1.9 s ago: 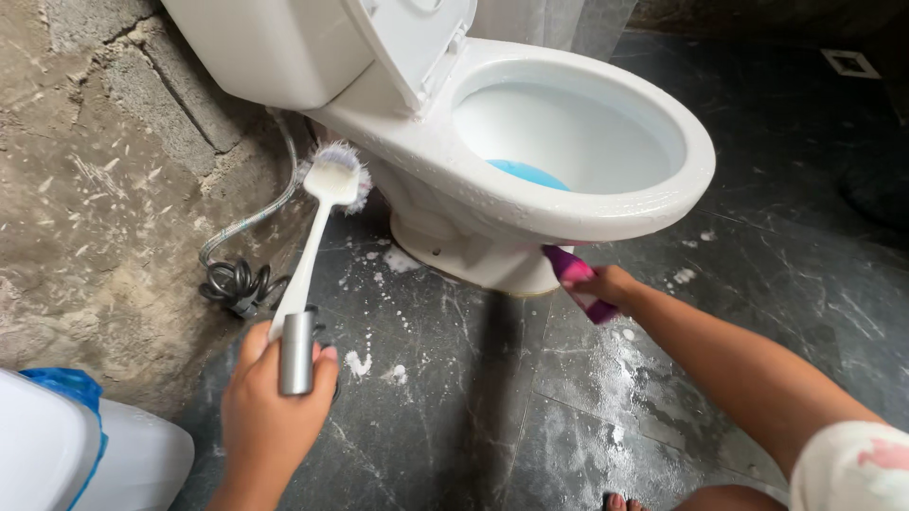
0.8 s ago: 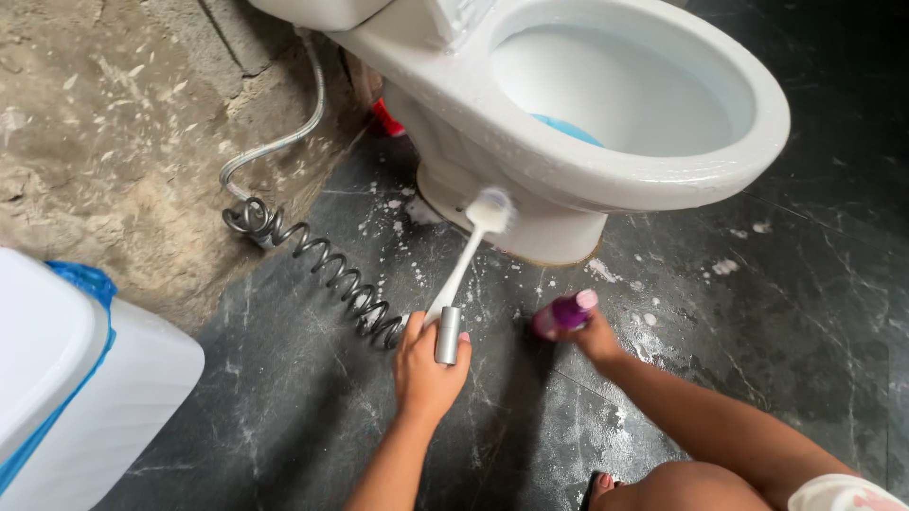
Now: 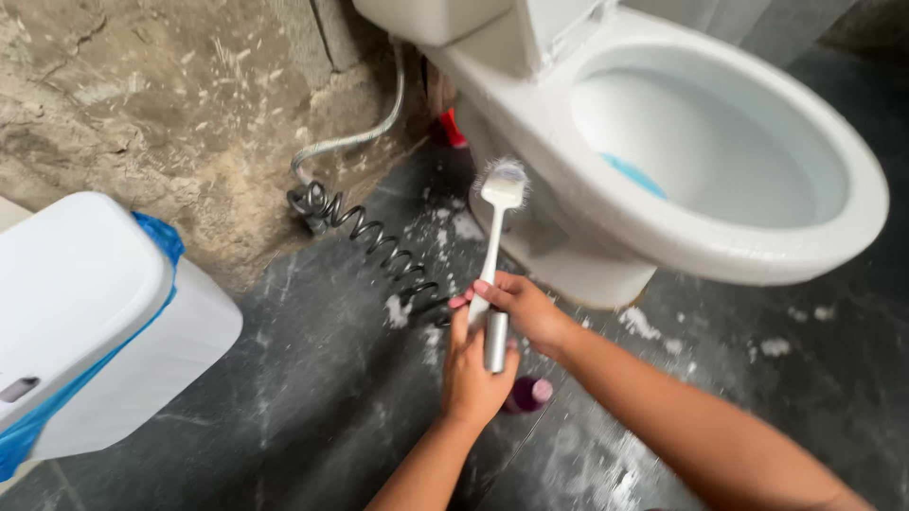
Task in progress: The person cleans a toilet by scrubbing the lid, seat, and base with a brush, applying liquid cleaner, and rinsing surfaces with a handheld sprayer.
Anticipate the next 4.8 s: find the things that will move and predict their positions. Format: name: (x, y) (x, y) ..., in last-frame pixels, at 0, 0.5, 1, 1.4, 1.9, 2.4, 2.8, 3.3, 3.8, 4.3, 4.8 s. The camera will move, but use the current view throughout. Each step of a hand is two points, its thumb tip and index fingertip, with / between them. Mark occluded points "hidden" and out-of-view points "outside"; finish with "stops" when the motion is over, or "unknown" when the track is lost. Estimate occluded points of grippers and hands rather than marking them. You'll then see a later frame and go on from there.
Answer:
white toilet brush: (493, 250) (501, 181) (546, 206) (554, 194) (550, 150) (509, 88) (501, 99) (515, 174) (539, 199) (536, 232) (509, 211)
silver handheld sprayer with coiled hose: (496, 342) (481, 290) (412, 209) (405, 201) (365, 205) (383, 194) (401, 201) (427, 196) (429, 193) (439, 200) (434, 208)
left hand: (513, 344)/(494, 314) (502, 288)/(473, 290) (367, 204)/(420, 224) (353, 200)/(396, 207) (330, 204)/(373, 214) (348, 195)/(392, 209) (365, 200)/(408, 211) (438, 193)/(434, 207) (440, 187)/(432, 186) (445, 204)/(434, 204) (439, 217)/(422, 210)
right hand: (477, 281)/(469, 296) (520, 218)/(530, 224) (559, 239)/(571, 241) (567, 224)/(572, 245) (553, 176)/(566, 178) (527, 125)/(538, 133) (515, 122)/(526, 133) (523, 202)/(535, 207) (545, 225)/(554, 224) (549, 245)/(554, 235) (520, 214)/(512, 196)

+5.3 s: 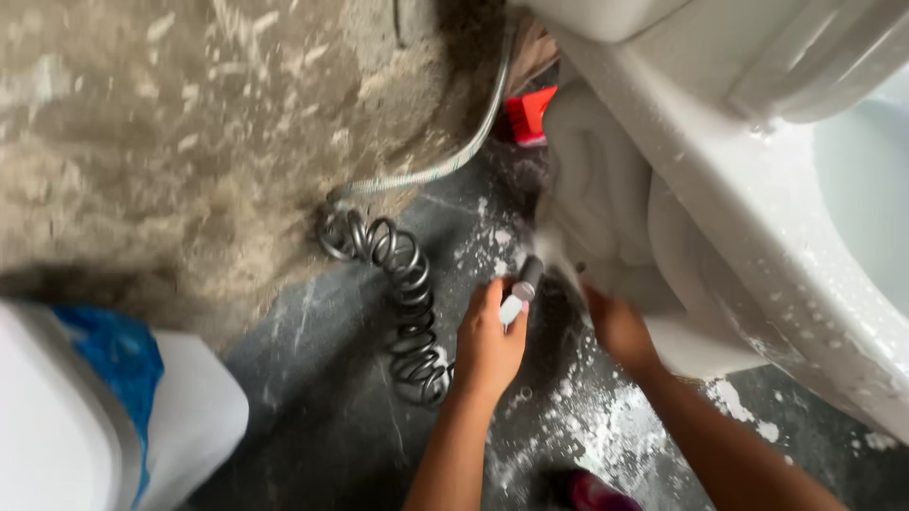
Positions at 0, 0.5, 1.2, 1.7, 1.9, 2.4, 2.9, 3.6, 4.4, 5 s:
white toilet brush: (570, 277) (604, 330) (564, 266) (612, 350) (601, 352) (600, 356) (628, 377) (556, 262) (615, 306) (576, 271)
silver handheld sprayer with coiled hose: (525, 280) (535, 305) (533, 314) (526, 316) (531, 320) (537, 319) (534, 320) (523, 317) (507, 304) (506, 305)
left hand: (524, 309)/(510, 287) (537, 318)/(523, 304) (536, 325)/(520, 316) (533, 326)/(520, 311) (536, 329)/(521, 315) (541, 334)/(527, 319) (540, 334)/(527, 322) (526, 330)/(513, 318) (513, 322)/(502, 306) (512, 318)/(500, 304)
right hand: (587, 284)/(581, 263) (602, 314)/(594, 284) (604, 305)/(590, 268) (634, 362)/(620, 343) (621, 372)/(610, 339) (623, 363)/(612, 346) (651, 390)/(638, 365) (572, 277)/(562, 258) (598, 330)/(591, 303) (580, 287)/(583, 276)

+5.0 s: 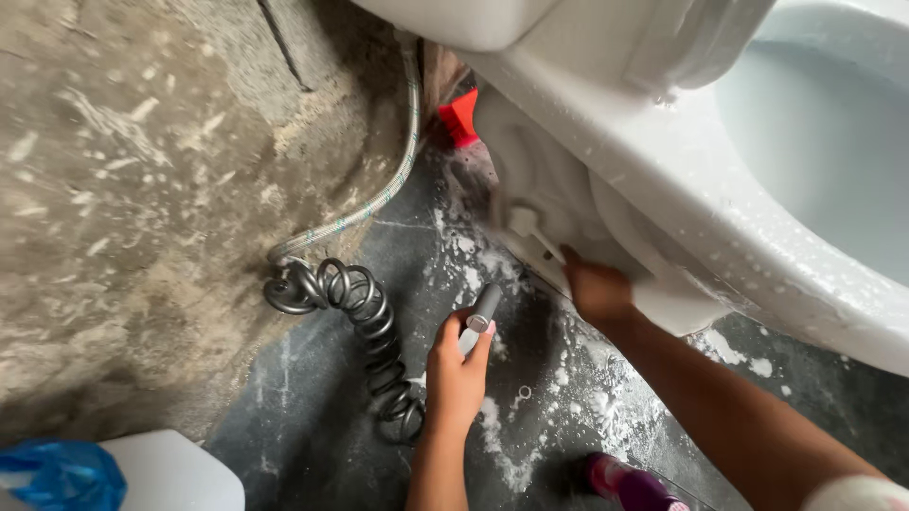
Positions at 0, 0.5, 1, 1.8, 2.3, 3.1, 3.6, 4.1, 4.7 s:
white toilet brush: (550, 250) (489, 184) (497, 180) (489, 155) (558, 226) (585, 221) (606, 292) (665, 319) (631, 275)
silver handheld sprayer with coiled hose: (481, 311) (479, 304) (470, 310) (467, 319) (446, 320) (475, 324) (472, 331) (482, 323) (494, 332)
left hand: (489, 323)/(476, 310) (486, 320)/(473, 312) (479, 324)/(465, 312) (480, 331)/(458, 312) (464, 330)/(448, 317) (492, 339)/(474, 329) (488, 344)/(470, 333) (493, 345)/(472, 328) (508, 349)/(489, 336)
right hand: (557, 265)/(558, 252) (513, 205)/(522, 207) (518, 203)/(529, 210) (493, 158)/(508, 177) (565, 242)/(572, 252) (596, 289)/(601, 295) (630, 338)/(635, 346) (655, 343)/(670, 334) (660, 323)/(669, 321)

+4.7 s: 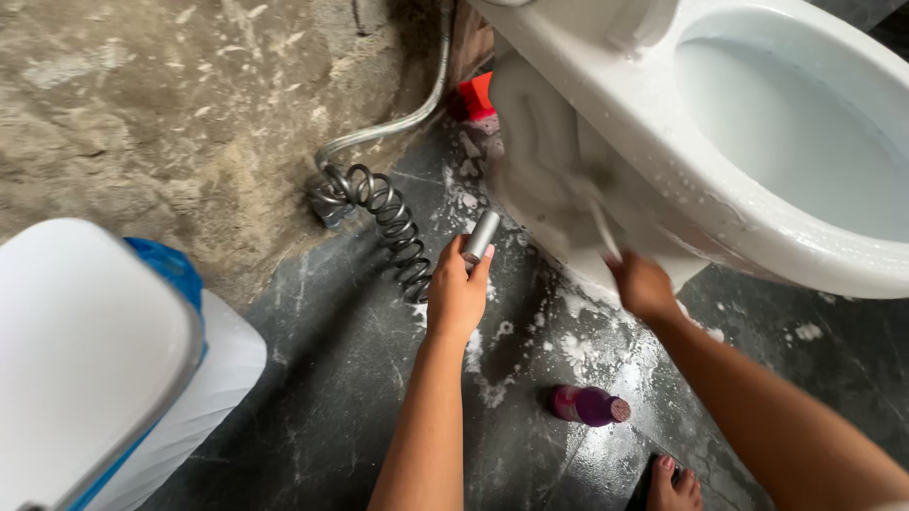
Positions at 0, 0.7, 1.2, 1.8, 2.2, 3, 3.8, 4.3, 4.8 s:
white toilet brush: (602, 230) (568, 248) (584, 262) (573, 228) (561, 215) (511, 139) (572, 178) (600, 203) (632, 234)
silver handheld sprayer with coiled hose: (480, 237) (490, 237) (494, 234) (495, 232) (494, 227) (491, 221) (492, 221) (484, 210) (486, 218)
left hand: (491, 248)/(476, 244) (501, 250)/(483, 242) (502, 244)/(484, 236) (501, 244)/(484, 234) (499, 240)/(486, 234) (499, 235)/(474, 223) (496, 231)/(480, 222) (493, 223)/(478, 219) (485, 230)/(472, 224)
right hand: (623, 269)/(631, 273) (569, 269)/(569, 282) (612, 279)/(601, 289) (575, 251)/(582, 266) (568, 235)/(575, 255) (530, 183)/(538, 194) (580, 230)/(588, 239) (588, 241)/(599, 251) (630, 273)/(637, 274)

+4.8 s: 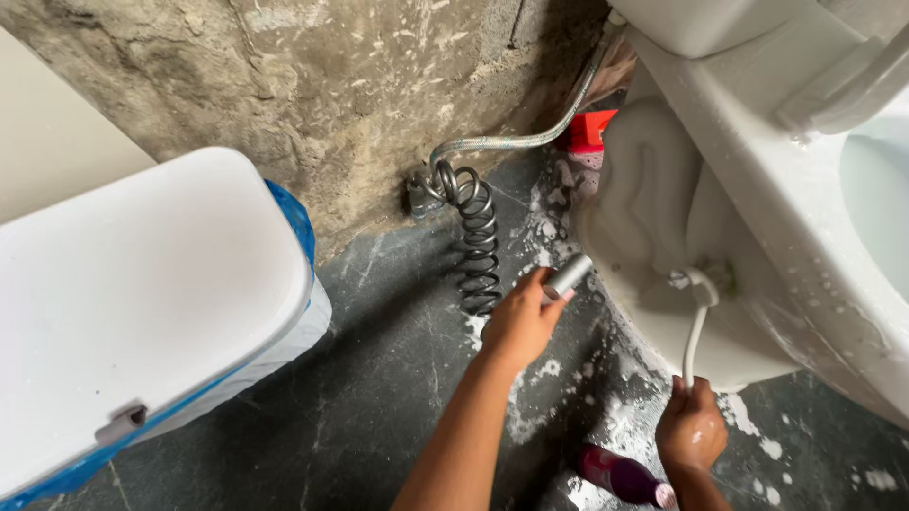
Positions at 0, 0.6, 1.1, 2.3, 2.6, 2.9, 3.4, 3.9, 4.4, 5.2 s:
white toilet brush: (693, 341) (690, 266) (666, 326) (656, 255) (654, 243) (624, 215) (649, 350) (635, 345) (576, 268) (672, 416)
silver handheld sprayer with coiled hose: (567, 277) (556, 292) (541, 302) (560, 300) (535, 288) (513, 291) (514, 292) (517, 298) (521, 302) (589, 334)
left hand: (565, 289)/(548, 278) (560, 308)/(539, 284) (551, 314)/(535, 298) (575, 310)/(555, 295) (536, 276)/(530, 275) (499, 273)/(513, 303) (499, 284)/(511, 302) (507, 287)/(514, 306) (510, 290)/(518, 306) (592, 326)/(584, 335)
right hand: (680, 379)/(685, 383) (676, 309)/(680, 323) (672, 375)/(679, 383) (654, 283)/(652, 294) (655, 261)/(654, 262) (622, 241)/(625, 244) (653, 382)/(657, 389) (651, 367)/(647, 345) (595, 289)/(586, 266) (687, 448)/(695, 461)

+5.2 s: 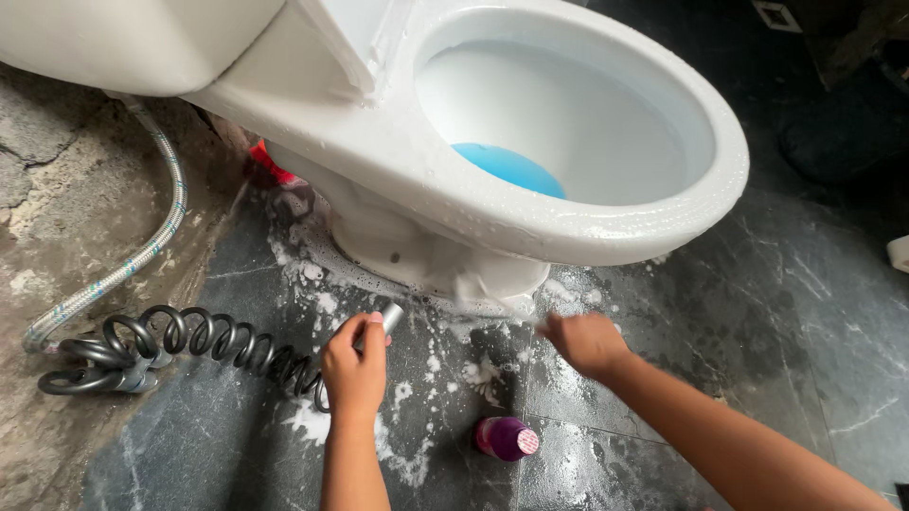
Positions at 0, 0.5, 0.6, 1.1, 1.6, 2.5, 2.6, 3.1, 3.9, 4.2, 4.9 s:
white toilet brush: (514, 309) (446, 270) (438, 267) (440, 283) (497, 290) (610, 313) (499, 284) (640, 313) (819, 307) (667, 333) (607, 398)
silver handheld sprayer with coiled hose: (384, 322) (378, 327) (378, 334) (362, 326) (371, 326) (400, 364) (412, 372) (406, 372) (413, 367) (431, 370) (440, 370)
left hand: (377, 317)/(385, 323) (368, 326)/(373, 329) (365, 328)/(370, 332) (345, 318)/(360, 327) (355, 321)/(366, 321) (428, 363)/(399, 364) (440, 371)/(412, 373) (434, 369)/(408, 375) (440, 370)/(410, 366) (460, 375)/(432, 369) (472, 372)/(440, 367)
right hand: (537, 326)/(552, 327) (458, 285)/(456, 305) (449, 283)/(454, 303) (455, 296)/(449, 320) (535, 319)/(555, 318) (701, 355)/(676, 338) (567, 323)/(580, 319) (703, 343)/(740, 343) (885, 351)/(889, 335) (655, 351)/(625, 363) (593, 421)/(575, 437)

